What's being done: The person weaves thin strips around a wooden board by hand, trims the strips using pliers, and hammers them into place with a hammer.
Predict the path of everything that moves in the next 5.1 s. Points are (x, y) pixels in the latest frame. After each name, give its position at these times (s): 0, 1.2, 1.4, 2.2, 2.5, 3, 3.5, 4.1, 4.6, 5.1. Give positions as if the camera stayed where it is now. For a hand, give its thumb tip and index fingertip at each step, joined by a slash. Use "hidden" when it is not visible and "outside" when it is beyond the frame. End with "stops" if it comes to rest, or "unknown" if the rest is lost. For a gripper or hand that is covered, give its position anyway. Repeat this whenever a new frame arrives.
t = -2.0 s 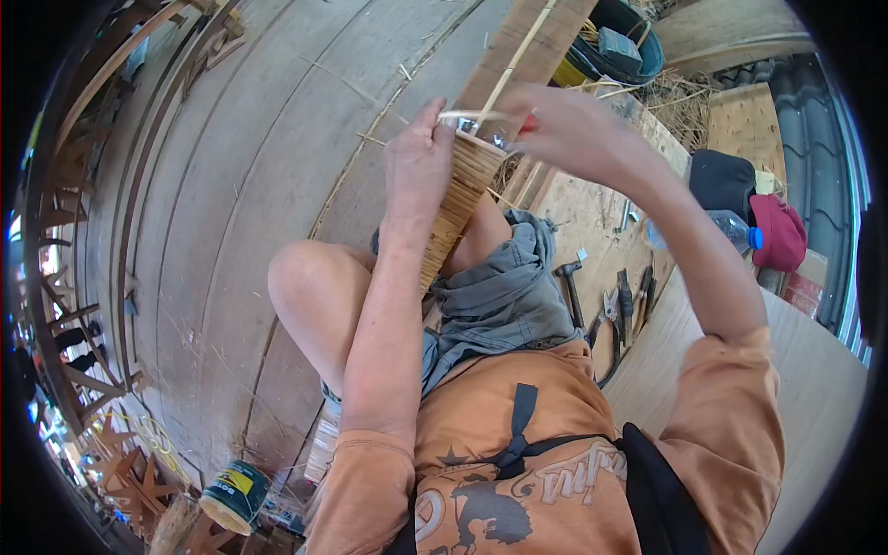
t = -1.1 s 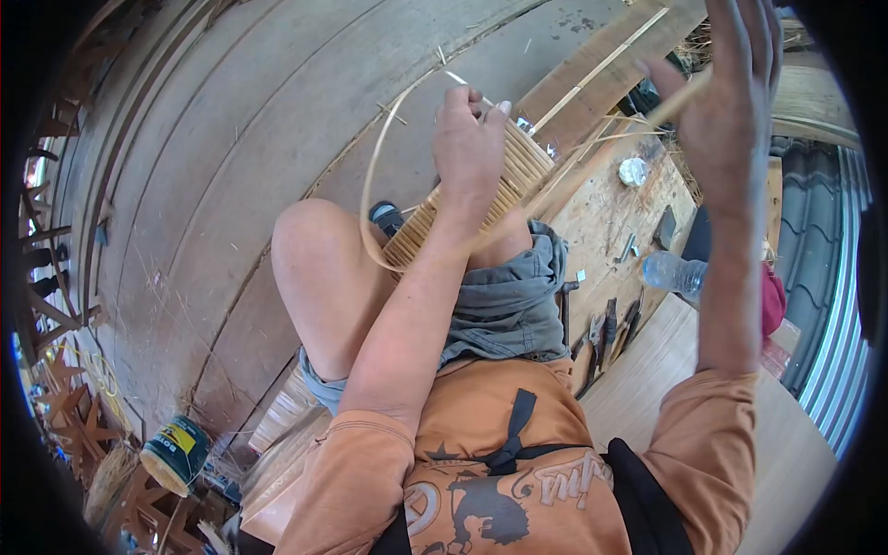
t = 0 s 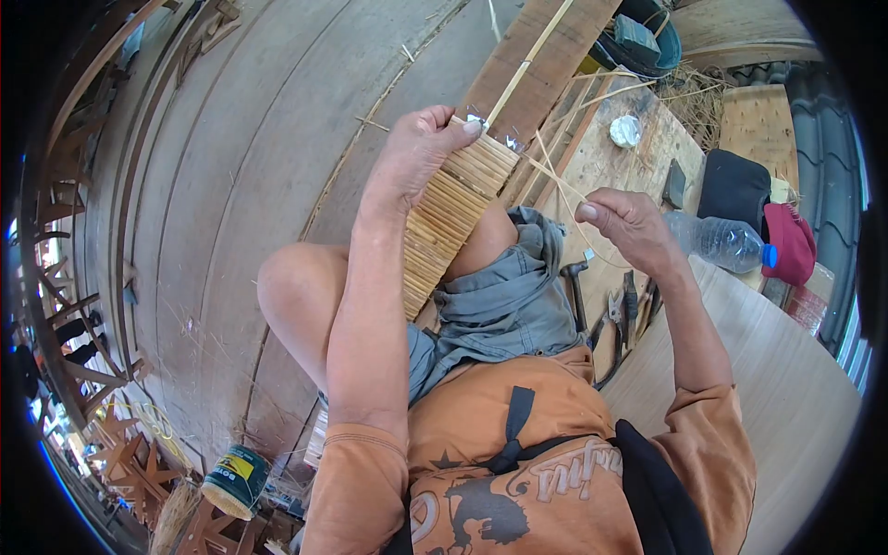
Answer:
long wooden board wrapped with strips: (465, 187) (470, 168) (479, 165) (464, 176) (463, 180) (462, 186) (468, 178) stops
long thin weaving strip: (558, 180) (328, 72) (303, 72) (493, 135) (496, 139) (566, 181) (562, 169) (362, 41) (322, 130) (364, 101)
left hand: (478, 126)/(478, 123) (454, 105)/(444, 107) (444, 107)/(412, 97) (450, 101)/(464, 116) (462, 101)/(473, 112) (488, 131)/(486, 117) (448, 103)/(452, 119) (446, 94)/(441, 109) (461, 100)/(471, 118) (467, 107)/(476, 117)

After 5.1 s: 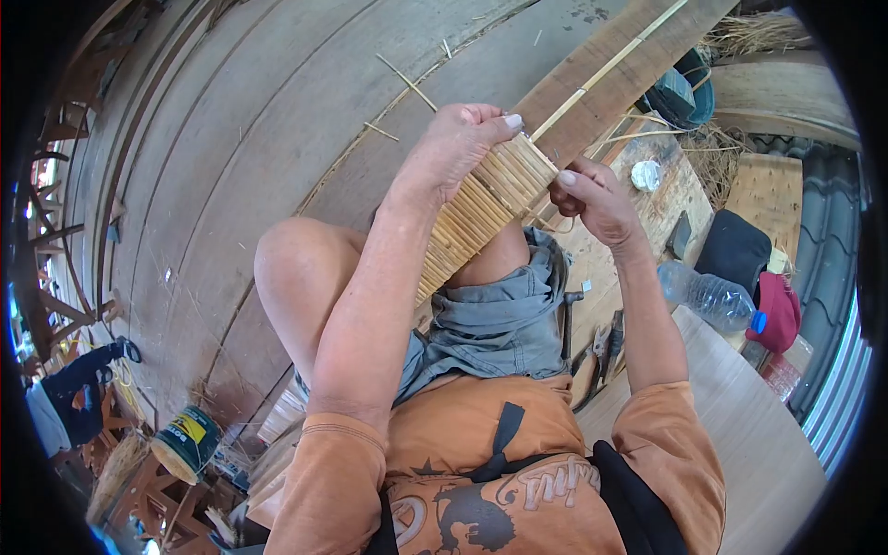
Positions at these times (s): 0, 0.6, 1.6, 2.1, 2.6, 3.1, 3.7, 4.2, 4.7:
long wooden board wrapped with strips: (499, 187) (495, 191) (508, 180) (515, 172) (508, 179) (498, 192) (498, 187) (518, 179) (504, 176)
long thin weaving strip: (413, 86) (579, 191) (708, 99) (396, 42) (542, 147) (541, 150) (605, 207) (573, 125) (484, 63)
left hand: (518, 120)/(522, 132) (518, 115)/(527, 119) (506, 103)/(495, 113) (501, 105)/(473, 94) (518, 104)/(524, 126) (538, 139)/(525, 125) (531, 127)/(516, 102) (525, 113)/(517, 109) (509, 104)/(499, 119)
right hand: (560, 170)/(546, 175) (599, 213)/(591, 224) unknown

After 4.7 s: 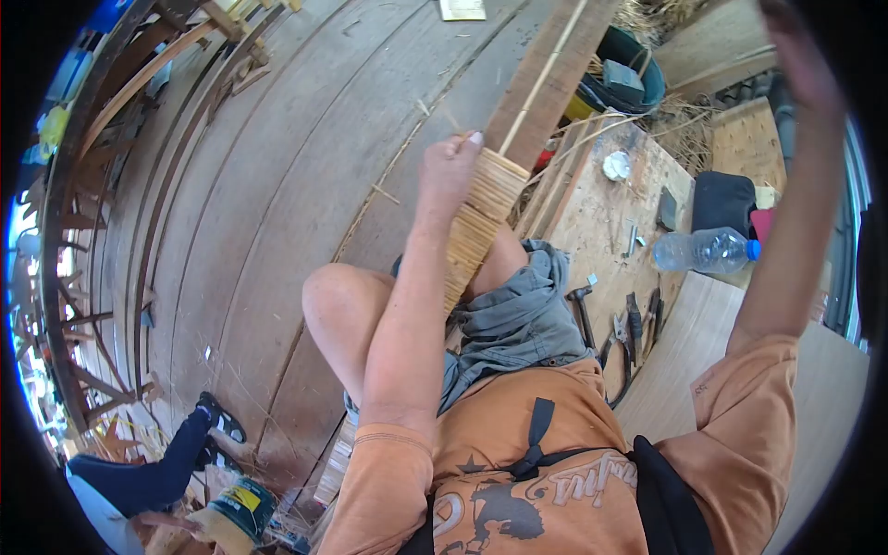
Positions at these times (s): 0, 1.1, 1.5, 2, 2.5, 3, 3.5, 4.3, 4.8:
long thin weaving strip: (447, 114) (403, 100) (381, 96) (420, 120) (383, 110) (390, 114) (401, 114) (393, 118) (388, 122)
thin glue applicator stick: hidden (637, 180) (628, 171) (637, 182) (550, 152) (543, 174) (630, 169) (633, 166) (507, 157)

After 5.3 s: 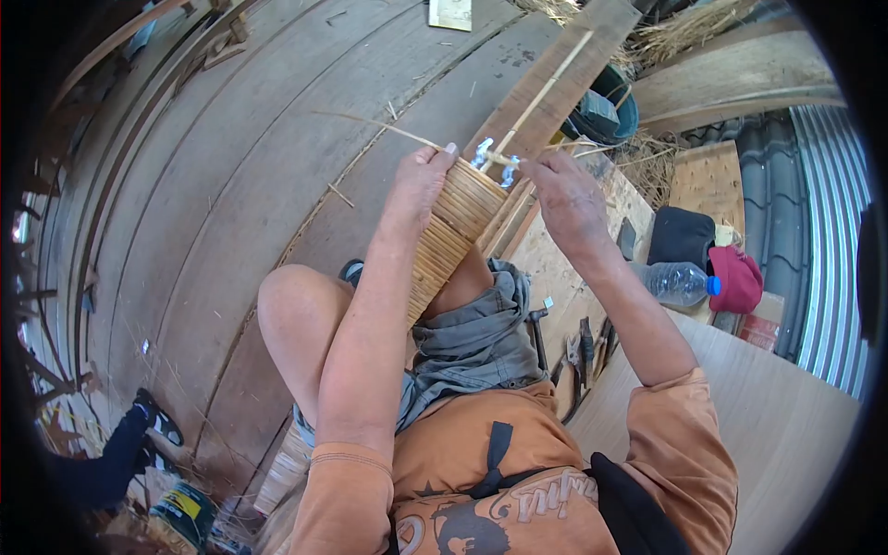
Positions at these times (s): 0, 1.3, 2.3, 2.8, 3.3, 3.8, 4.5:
long thin weaving strip: (386, 126) (488, 233) (500, 173) (554, 159) (313, 86) (489, 181) (496, 179)
thin glue applicator stick: (511, 162) (585, 244) stops
left hand: (454, 146)/(460, 159) (472, 155)/(472, 167) (480, 181)/(455, 147) (460, 146)/(454, 146) (456, 146)/(439, 153) (459, 148)/(460, 171) (476, 154)/(480, 163)
right hand: (544, 186)/(527, 167) (503, 197)/(509, 205) (542, 178)/(557, 204) (640, 199)/(602, 172) (646, 138)/(620, 128) (495, 183)/(488, 174) (510, 188)/(517, 203)

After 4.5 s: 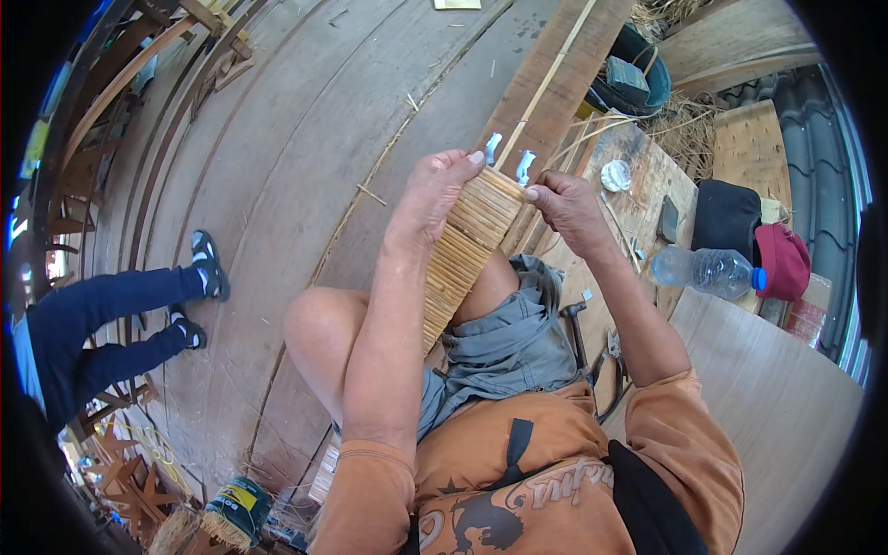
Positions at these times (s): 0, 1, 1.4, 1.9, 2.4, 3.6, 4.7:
long wooden board wrapped with strips: (476, 222) (477, 249) (481, 219) (477, 214) (483, 212) (484, 217) (485, 209)
long thin weaving strip: (508, 180) (419, 105) (381, 77) (370, 114) (504, 175) (561, 200) (435, 133)
left hand: (481, 156)/(488, 164) (479, 179)/(458, 145) (465, 145)/(460, 156) (465, 142)/(468, 159) (466, 145)/(475, 165) (491, 152)/(491, 146) (470, 140)/(462, 141)
right hand: (524, 189)/(535, 203) (527, 187)/(540, 205) (543, 116)/(520, 159) (539, 174)/(532, 190) (518, 182)/(508, 174) (591, 209)/(584, 226) (559, 186)/(548, 202)

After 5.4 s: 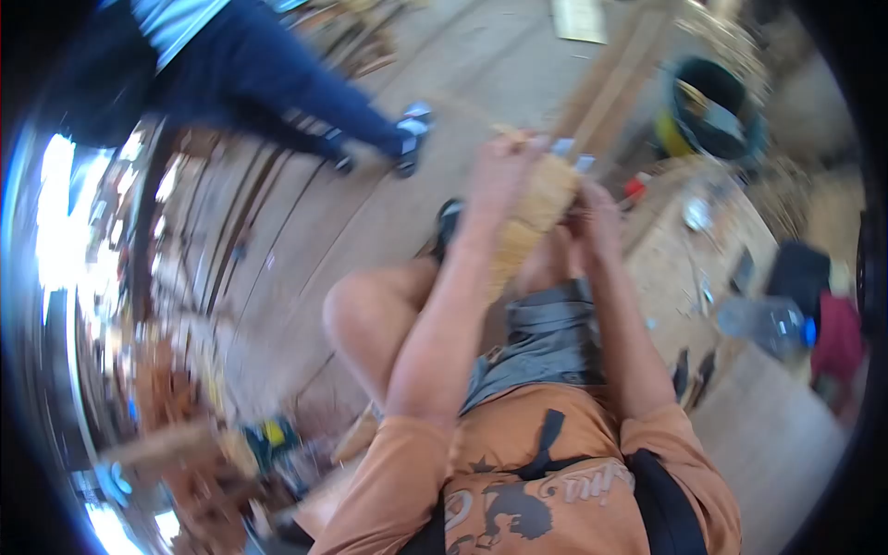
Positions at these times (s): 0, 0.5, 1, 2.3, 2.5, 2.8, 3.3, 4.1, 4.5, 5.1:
long wooden board wrapped with strips: (541, 201) (539, 259) (529, 256) (586, 224) (585, 221) (570, 223) (571, 224) (565, 223) (572, 222) (577, 231)
long thin weaving strip: (511, 133) hidden hidden (559, 179) (570, 185) (561, 167) (552, 165) (547, 164) (575, 187) (581, 195)
left hand: (546, 141)/(544, 153) (620, 186)/(614, 191) (599, 197)/(592, 190) (585, 191)/(577, 190) (582, 192)/(575, 195) (570, 175)/(567, 174) (564, 171)/(561, 175) (560, 195)/(553, 163) (574, 202)/(569, 171) (565, 186)/(568, 174)
right hand: (580, 179)/(569, 180) (604, 194)/(592, 186) (585, 202)/(574, 197) (619, 226)/(607, 229) (605, 211)/(601, 219) (602, 208)/(603, 227) (606, 213)/(611, 214) (581, 216)/(573, 191) (587, 222)/(586, 213) (679, 255)/(680, 255)

